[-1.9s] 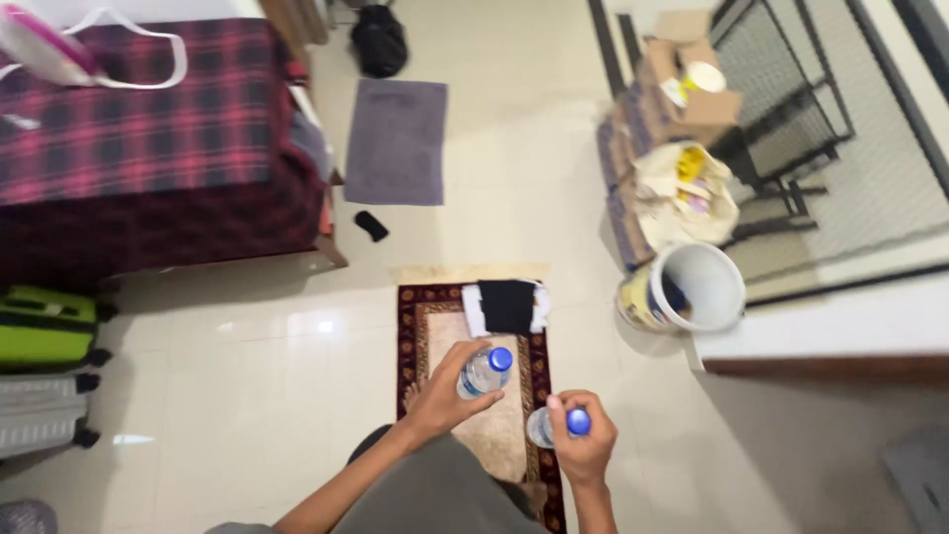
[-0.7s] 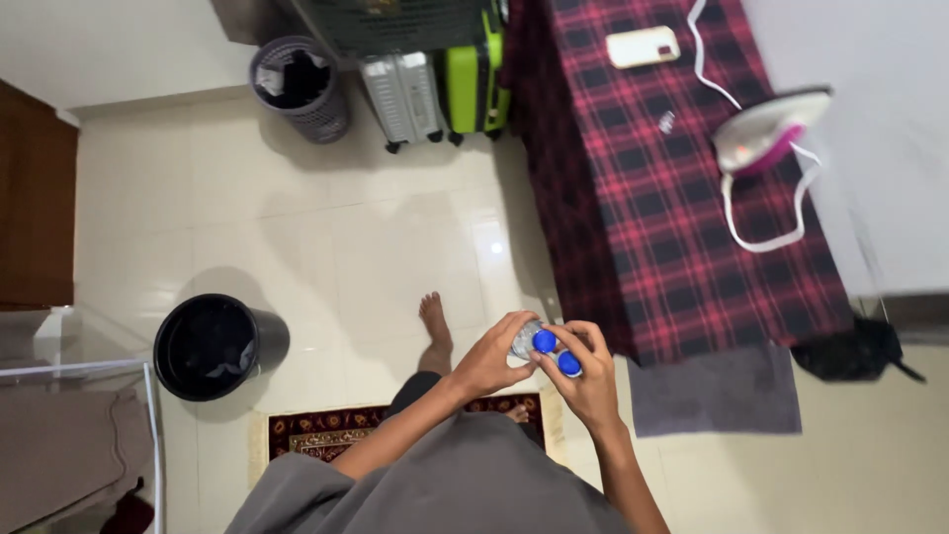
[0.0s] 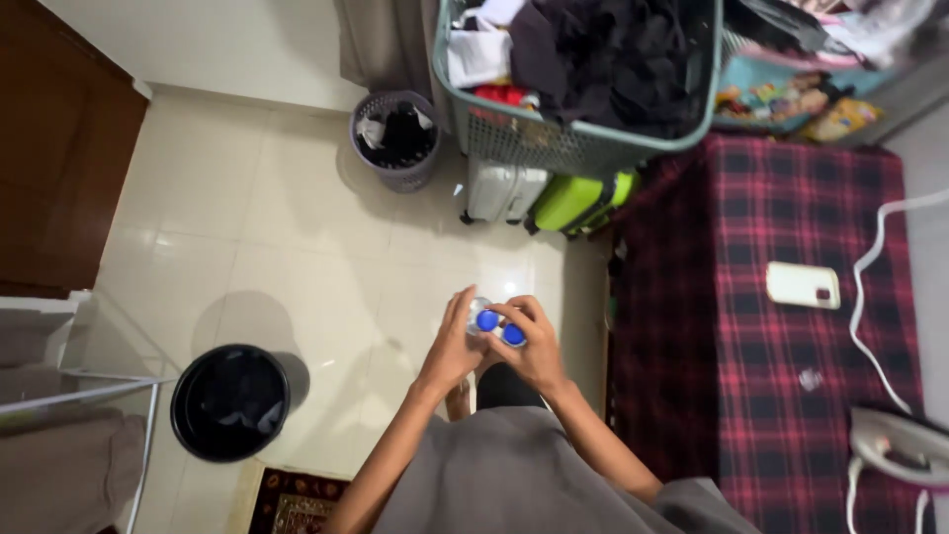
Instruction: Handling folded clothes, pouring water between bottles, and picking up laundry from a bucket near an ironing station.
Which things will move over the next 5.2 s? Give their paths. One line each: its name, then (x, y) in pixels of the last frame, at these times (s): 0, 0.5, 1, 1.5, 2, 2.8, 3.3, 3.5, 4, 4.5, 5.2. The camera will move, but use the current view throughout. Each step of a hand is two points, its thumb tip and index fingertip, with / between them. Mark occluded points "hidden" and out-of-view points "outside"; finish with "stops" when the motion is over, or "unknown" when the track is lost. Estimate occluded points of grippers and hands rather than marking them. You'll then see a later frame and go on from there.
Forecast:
clear water bottle with blue cap: (483, 317) (430, 168) (464, 139) hidden hidden hidden hidden hidden hidden hidden hidden
black garment: (230, 396) (230, 396) (230, 396) (230, 396) (230, 396) (230, 396) (230, 396) (230, 396) (230, 396) (230, 396) (167, 444)
left hand: (492, 344)/(481, 293) (407, 232)/(388, 212) (388, 167)/(378, 153) (401, 176)/(396, 166) (393, 201)/(389, 188) (441, 271)/(457, 263) (470, 422)/(483, 429) (472, 435)/(480, 446) (474, 423)/(479, 432) (259, 446)/(258, 457) (203, 422)/(213, 428)
right hand: (486, 334)/(494, 307) (432, 167)/(445, 163) (459, 138)/(472, 136) (451, 140)/(466, 127) (448, 202)/(457, 190) (458, 389)/(460, 390) (439, 454)/(441, 457) (391, 430)/(390, 431) (341, 353)/(343, 350) (231, 368)/(230, 364) (172, 425)/(175, 420)

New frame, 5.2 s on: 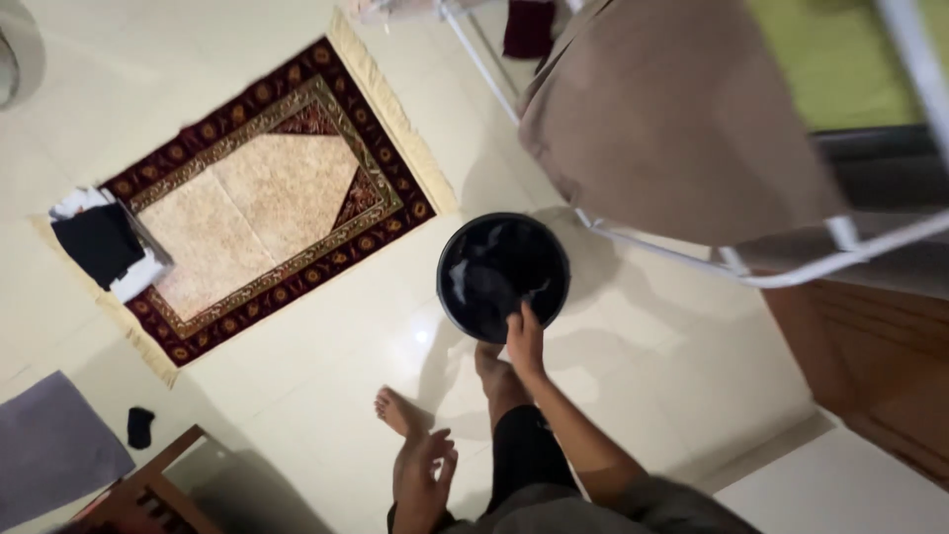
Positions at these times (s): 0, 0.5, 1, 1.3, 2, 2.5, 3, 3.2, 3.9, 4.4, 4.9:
black garment: (507, 282) (493, 431) (444, 419) (363, 444) (421, 485) (454, 279) (457, 227) (437, 234) (308, 96) (252, 83) (253, 89)
left hand: (455, 447)/(448, 426) (477, 468)/(495, 434) (305, 510)/(309, 424) outside/(218, 531) outside (217, 321)/(164, 263) (272, 221)/(258, 204) (404, 228)/(387, 179) (252, 137)/(248, 139) (263, 135)/(228, 125) (194, 116)/(163, 96)
right hand: (515, 311)/(521, 299) (624, 478)/(590, 448) outside/(438, 497) outside outside (644, 333)/(651, 296) (584, 286)/(605, 287) (570, 227)/(565, 195) (275, 65)/(273, 39) outside outside

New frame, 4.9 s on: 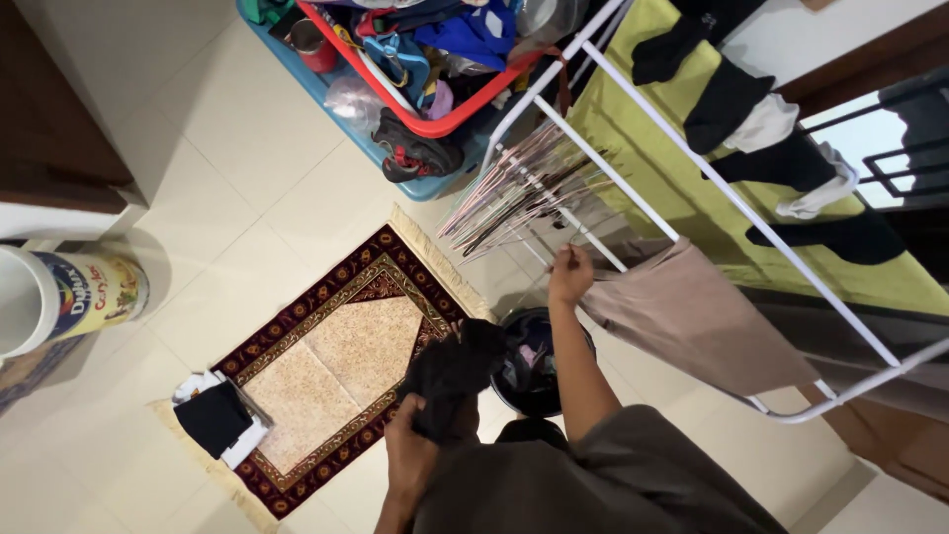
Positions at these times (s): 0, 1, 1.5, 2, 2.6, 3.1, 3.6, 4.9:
black garment: (449, 378) (467, 364) (483, 363) (516, 389) (528, 392) (507, 390) (451, 403) (476, 467)
thin wire hanger: hidden (582, 272) (560, 322) (573, 395) (571, 410) (518, 403) (464, 400) (428, 474)
thin wire hanger: hidden hidden hidden hidden hidden (547, 435) (498, 436) (544, 515)
left hand: (443, 422)/(431, 418) (446, 426)/(439, 410) (466, 407)/(463, 391) (502, 431)/(509, 370) (537, 442)/(549, 414) (506, 422)/(513, 408) (436, 430)/(434, 414) (472, 484)/(462, 485)
right hand: (564, 247)/(565, 247) (631, 305)/(625, 290) (582, 295)/(585, 298) (589, 346)/(586, 354) (558, 387)/(564, 403) (529, 378)/(535, 379) (560, 372)/(553, 374) (597, 523)/(583, 517)

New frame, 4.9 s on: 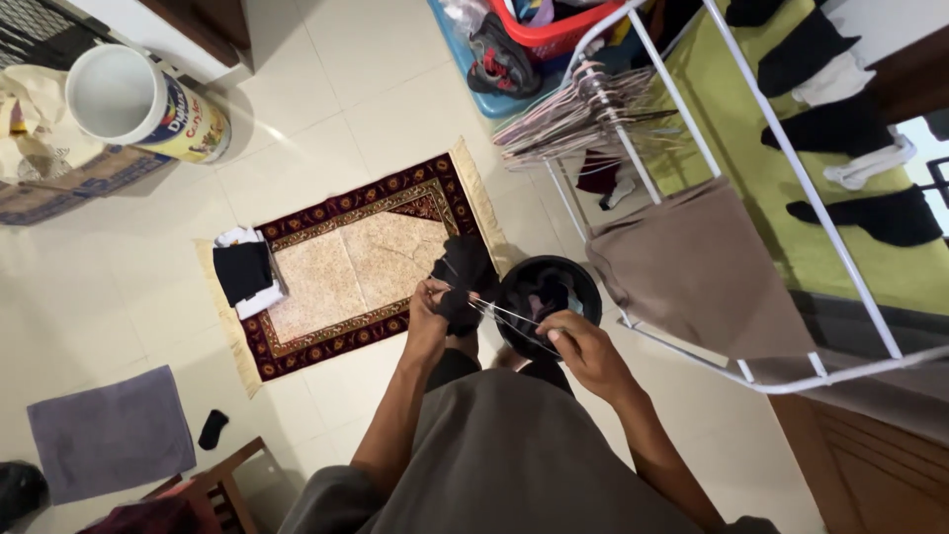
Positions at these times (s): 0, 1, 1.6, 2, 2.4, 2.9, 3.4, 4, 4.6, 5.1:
black garment: (464, 282) (459, 315) (457, 248) (486, 293) (472, 291) (532, 384) (527, 530) outside outside outside
thin wire hanger: (423, 270) (378, 253) (395, 187) (445, 256) (499, 333) (569, 451) (540, 482) outside outside (870, 480)
thin wire hanger: (512, 314) (588, 302) hidden hidden hidden hidden hidden hidden hidden hidden
left hand: (456, 293)/(447, 293) (439, 334)/(458, 308) (445, 289)/(458, 264) (489, 313)/(502, 283) (465, 271)/(448, 257) (541, 507)/(578, 499) (428, 413)/(449, 427) (531, 465)/(553, 473) outside (747, 465)/(761, 444)
right hand: (555, 333)/(544, 328) (613, 256)/(615, 259) (565, 207)/(604, 193) (482, 251)/(493, 202) (545, 389)/(531, 365) (551, 439)/(542, 410) outside outside outside outside/(871, 533)

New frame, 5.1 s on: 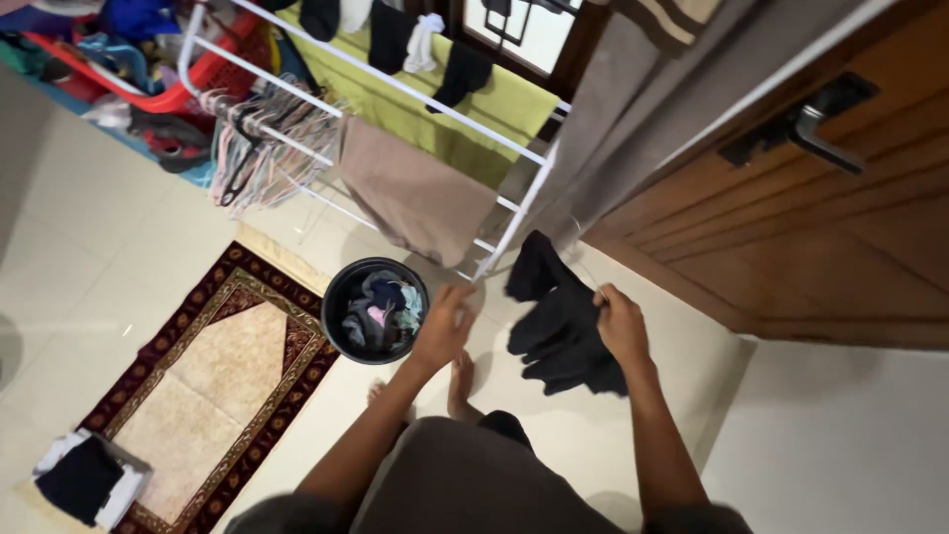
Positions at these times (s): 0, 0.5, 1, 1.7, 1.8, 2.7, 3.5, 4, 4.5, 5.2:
black garment: (564, 326) (522, 199) (497, 243) stops
gray underwear: (360, 320) (360, 320) (360, 320) (320, 318) (321, 326) (299, 366) (310, 373) (306, 377) (304, 333) (238, 284)
left hand: (475, 310)/(474, 287) (350, 373)/(350, 363) (308, 344)/(314, 340) (304, 382)/(312, 379) (297, 364)/(318, 366) (265, 383)/(272, 368) (299, 380)/(290, 372) (250, 347)/(244, 345) (303, 357)/(271, 313) (249, 308)/(236, 292)
right hand: (610, 306)/(602, 297) (547, 246)/(545, 229) (393, 351)/(390, 340) (343, 330)/(341, 324) (353, 331)/(340, 324) (334, 356)/(335, 337) (351, 384)/(344, 381) (341, 424)/(353, 406) (308, 349)/(289, 329) (306, 222)/(310, 220)

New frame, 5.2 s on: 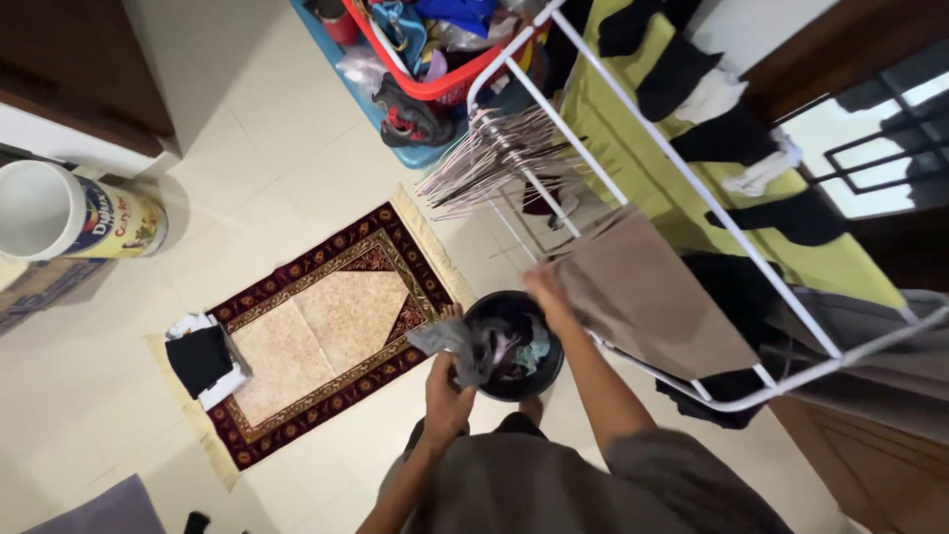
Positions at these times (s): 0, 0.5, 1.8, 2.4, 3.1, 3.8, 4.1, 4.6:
gray underwear: (457, 344) (431, 303) (515, 514) (517, 438) (439, 396) (494, 423) (515, 441) outside
thin wire hanger: hidden (514, 292) (526, 500) (499, 445) (437, 415) (515, 444) (502, 457) hidden
gray-mauve underwear: hidden hidden (527, 376) (527, 376) (518, 359) (543, 456) (567, 523) outside
left hand: (466, 381)/(462, 363) (410, 310)/(400, 307) (412, 502)/(409, 497) (496, 489)/(471, 463) (439, 455)/(435, 445) (554, 490)/(535, 461) (526, 519)/(515, 522) outside
right hand: (520, 281)/(519, 274) (539, 269)/(538, 263) outside/(628, 517) (494, 494)/(499, 486) (505, 346)/(515, 347) (546, 483)/(563, 470) outside/(639, 515) outside

